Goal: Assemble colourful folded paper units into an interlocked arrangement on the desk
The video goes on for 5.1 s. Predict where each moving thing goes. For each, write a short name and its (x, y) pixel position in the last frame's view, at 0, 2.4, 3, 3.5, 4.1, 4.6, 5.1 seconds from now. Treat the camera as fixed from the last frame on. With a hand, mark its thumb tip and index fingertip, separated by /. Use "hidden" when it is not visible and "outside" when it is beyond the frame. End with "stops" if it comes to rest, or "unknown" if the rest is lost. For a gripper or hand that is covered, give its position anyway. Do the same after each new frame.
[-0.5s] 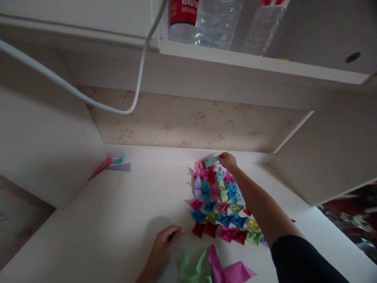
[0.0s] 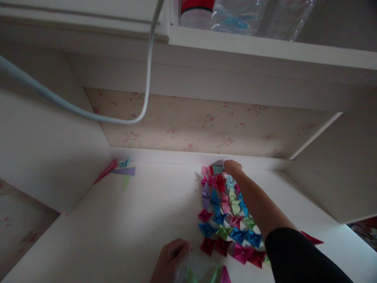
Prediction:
light blue folded paper triangle: (219, 168) (226, 174) stops
purple folded paper triangle: (126, 171) hidden (202, 233) (201, 236) (203, 239) (205, 240) (205, 242)
right hand: (224, 171)/(225, 167) outside (213, 238)/(207, 253) (210, 240)/(207, 257) (213, 240)/(209, 256) (216, 241)/(210, 258) (217, 244)/(214, 263)

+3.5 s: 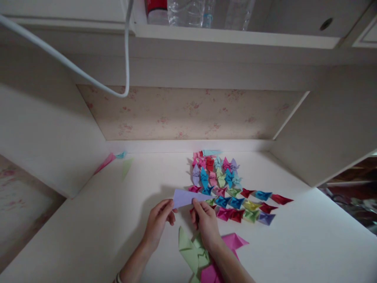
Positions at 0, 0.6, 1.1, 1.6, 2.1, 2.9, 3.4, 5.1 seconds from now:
purple folded paper triangle: (186, 197) (188, 200) (190, 199) (190, 200) (189, 202) (188, 204) (187, 205) (212, 152)
left hand: (174, 203)/(176, 204) (177, 205)/(179, 205) (175, 206)/(178, 213) (174, 206)/(176, 216) (175, 207)/(176, 218) (174, 206)/(176, 218) (179, 209)/(179, 201) (205, 142)/(201, 141)
right hand: (194, 200)/(193, 214) (197, 200)/(194, 214) (199, 200)/(195, 214) (199, 202)/(198, 216) (199, 203)/(197, 218) (198, 203)/(197, 219) (197, 204)/(196, 219) (189, 208)/(185, 220)

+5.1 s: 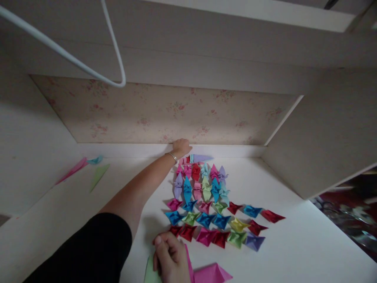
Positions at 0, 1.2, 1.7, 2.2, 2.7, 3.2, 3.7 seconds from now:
light green folded paper triangle: (99, 175) (99, 175) (99, 175) (104, 183) (133, 197) (138, 212) (144, 215)
left hand: (191, 148)/(187, 146) (119, 219)/(120, 226) unknown
right hand: (158, 237)/(152, 252) (91, 221)/(92, 221) (72, 207)/(82, 197) (105, 200)/(106, 198) (145, 221)/(141, 216) (159, 233)/(158, 227) (170, 227)/(172, 218)

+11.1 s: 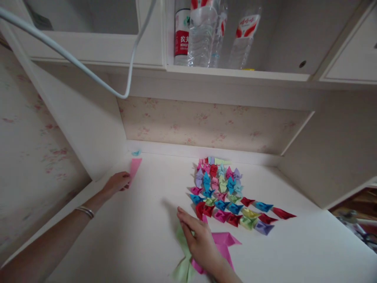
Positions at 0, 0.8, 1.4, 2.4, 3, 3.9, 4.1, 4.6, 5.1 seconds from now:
pink folded paper triangle: hidden (187, 191) (185, 200) (185, 197) (186, 199) (187, 197) (187, 196) (188, 197) (190, 198)
right hand: (184, 226)/(176, 215) (191, 203)/(193, 195) (194, 203)/(193, 206) (199, 199)/(197, 205) (198, 200)/(197, 215) (202, 198)/(200, 210) (203, 198)/(199, 208) stops

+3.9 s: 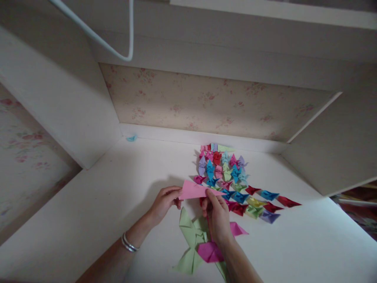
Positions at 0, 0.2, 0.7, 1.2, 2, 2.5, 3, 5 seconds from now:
pink folded paper triangle: (193, 190) (193, 189) (194, 190) (195, 191) (222, 147) (229, 145) (230, 147) (220, 146)
left hand: (183, 191)/(184, 197) (183, 191)/(185, 197) (184, 192)/(185, 198) (184, 192)/(185, 198) (213, 150)/(213, 154) (226, 146)/(222, 145) (224, 145)/(219, 144) unknown
right hand: (209, 190)/(206, 203) (210, 190)/(206, 201) (211, 190)/(207, 203) (213, 190)/(207, 203) (205, 194)/(195, 203) (193, 200)/(187, 217) (196, 196)/(187, 211) (123, 147)/(124, 142)

